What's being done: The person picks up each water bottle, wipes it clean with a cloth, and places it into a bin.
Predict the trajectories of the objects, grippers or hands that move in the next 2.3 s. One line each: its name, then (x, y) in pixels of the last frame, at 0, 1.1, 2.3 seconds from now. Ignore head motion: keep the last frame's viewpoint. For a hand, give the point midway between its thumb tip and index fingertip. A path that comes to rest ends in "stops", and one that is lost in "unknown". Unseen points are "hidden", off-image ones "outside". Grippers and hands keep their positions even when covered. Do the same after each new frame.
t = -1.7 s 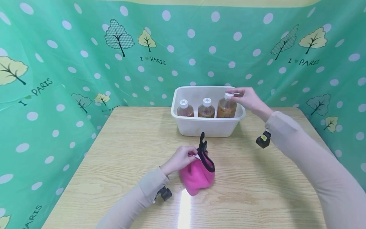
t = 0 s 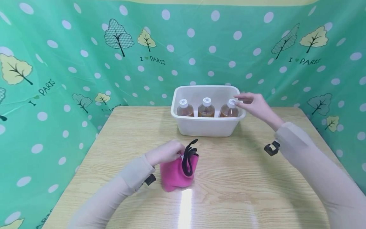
pink cloth with black trim: (179, 170) (171, 172) (172, 169)
left hand: (178, 157) (175, 161) (176, 166)
right hand: (234, 100) (251, 125) (252, 134)

